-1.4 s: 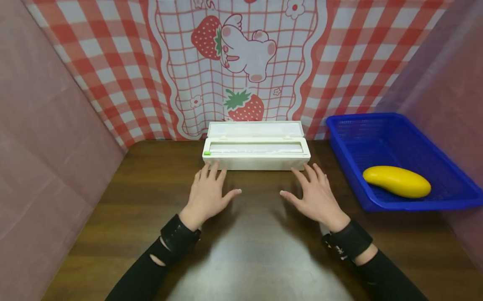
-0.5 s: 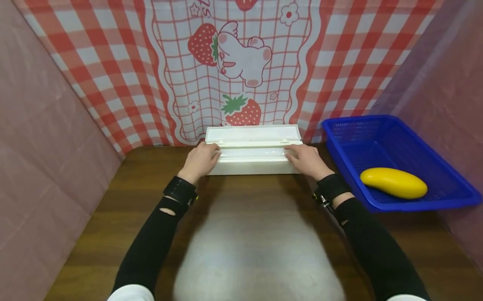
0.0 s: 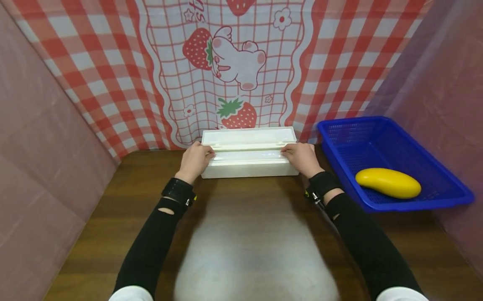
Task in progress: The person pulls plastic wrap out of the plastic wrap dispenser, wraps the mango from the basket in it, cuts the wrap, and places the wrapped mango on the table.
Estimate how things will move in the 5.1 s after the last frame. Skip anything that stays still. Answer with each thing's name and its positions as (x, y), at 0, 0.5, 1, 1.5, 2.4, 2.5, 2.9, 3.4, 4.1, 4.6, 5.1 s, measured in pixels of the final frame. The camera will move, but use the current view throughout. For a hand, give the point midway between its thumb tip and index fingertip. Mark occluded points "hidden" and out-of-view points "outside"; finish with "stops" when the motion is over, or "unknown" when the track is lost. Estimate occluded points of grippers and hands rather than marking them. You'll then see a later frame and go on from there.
clear plastic wrap sheet: (248, 154) (249, 153) (248, 151) (249, 144) (248, 136) (248, 135) (249, 131) (249, 128) (250, 133) (251, 142) (251, 166)
left hand: (220, 154) (217, 150) (215, 144) (212, 135) (206, 120) (205, 118) (202, 112) (197, 108) (192, 115) (189, 132) (193, 175)
right hand: (285, 152) (287, 148) (290, 142) (293, 132) (301, 117) (303, 115) (306, 108) (314, 105) (325, 111) (329, 127) (328, 173)

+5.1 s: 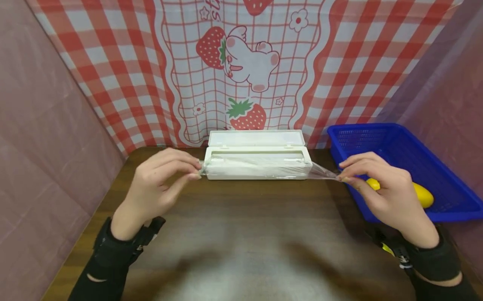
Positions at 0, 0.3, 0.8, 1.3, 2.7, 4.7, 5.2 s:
yellow mango: (408, 191) (408, 191) (408, 191) (408, 191) (408, 191) hidden (390, 191)
clear plastic wrap sheet: (264, 168) (264, 183) (264, 204) (260, 215) stops
left hand: (204, 175) (206, 201) (209, 240) (215, 260) (221, 258) (228, 259) (228, 259)
right hand: (343, 180) (341, 203) (335, 237) (319, 257) (333, 235) unknown

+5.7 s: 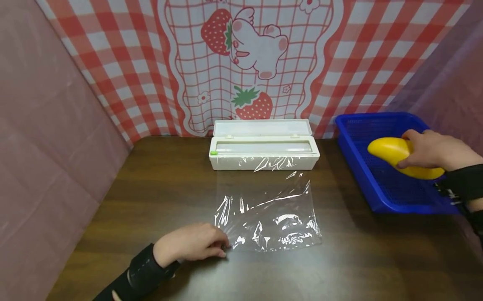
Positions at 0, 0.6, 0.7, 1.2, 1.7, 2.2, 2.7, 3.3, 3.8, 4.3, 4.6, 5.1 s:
yellow mango: (402, 156) (351, 148) (335, 158) (279, 204) (265, 222) (261, 222) (260, 222) (262, 222) (262, 222) (263, 221) (267, 220) (270, 219)
clear plastic wrap sheet: (266, 206) (267, 206) (267, 207) (266, 205) (265, 200) (265, 199) (265, 196) (266, 192) stops
left hand: (232, 251) (232, 253) (233, 253) (234, 252) (231, 250) (225, 247) (223, 233) (242, 213) (244, 211) (260, 215) stops
right hand: (402, 152) (353, 150) (339, 160) (286, 203) (270, 218) (264, 222) (263, 221) (265, 223) (265, 224) (266, 223) (273, 220) (315, 243)

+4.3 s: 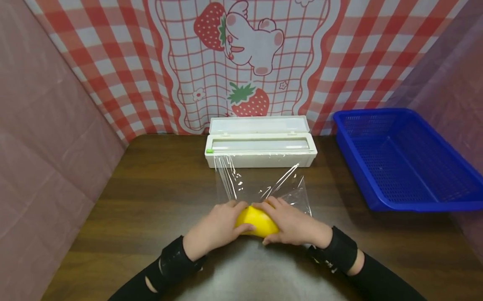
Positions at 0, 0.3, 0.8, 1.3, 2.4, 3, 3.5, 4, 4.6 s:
yellow mango: (258, 221) (262, 220) (265, 219) (265, 217) (263, 215) (265, 212) (265, 207) (265, 202) (264, 200)
left hand: (255, 215) (258, 216) (257, 216) (256, 216) (256, 215) (258, 211) (257, 205) (256, 199) (254, 195)
right hand: (262, 222) (268, 219) (312, 242) (319, 242) (281, 200) (283, 197) (284, 189) (287, 189) (283, 192)

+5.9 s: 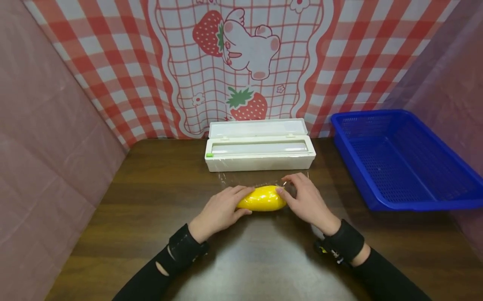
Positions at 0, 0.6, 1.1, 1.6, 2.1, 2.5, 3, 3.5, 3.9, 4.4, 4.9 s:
yellow mango: (261, 198) (259, 192) (261, 189) (260, 184) (258, 182) (257, 181) (256, 179) (255, 178) (256, 176) stops
clear plastic wrap sheet: (263, 182) (260, 181) (261, 180) (260, 178) (259, 177) (259, 177) (258, 176) (257, 175) stops
left hand: (257, 200) (256, 189) (260, 188) (252, 186) (247, 181) (247, 183) (246, 180) (246, 179) (246, 176) (244, 174) (241, 171)
right hand: (283, 186) (276, 194) (278, 189) (275, 185) (274, 180) (274, 179) (273, 176) (273, 174) (274, 171) stops

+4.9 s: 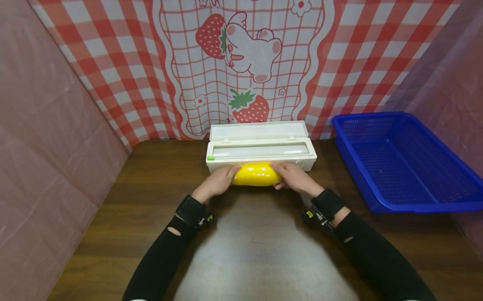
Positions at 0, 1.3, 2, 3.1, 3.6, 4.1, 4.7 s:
clear plastic wrap sheet: (257, 172) (255, 173) (258, 174) (259, 177) (260, 179) (269, 179) (258, 179)
left hand: (242, 172) (239, 167) (251, 179) (253, 184) (252, 186) stops
right hand: (276, 169) (275, 171) (275, 168) (277, 175) (282, 175) (303, 173) (269, 182)

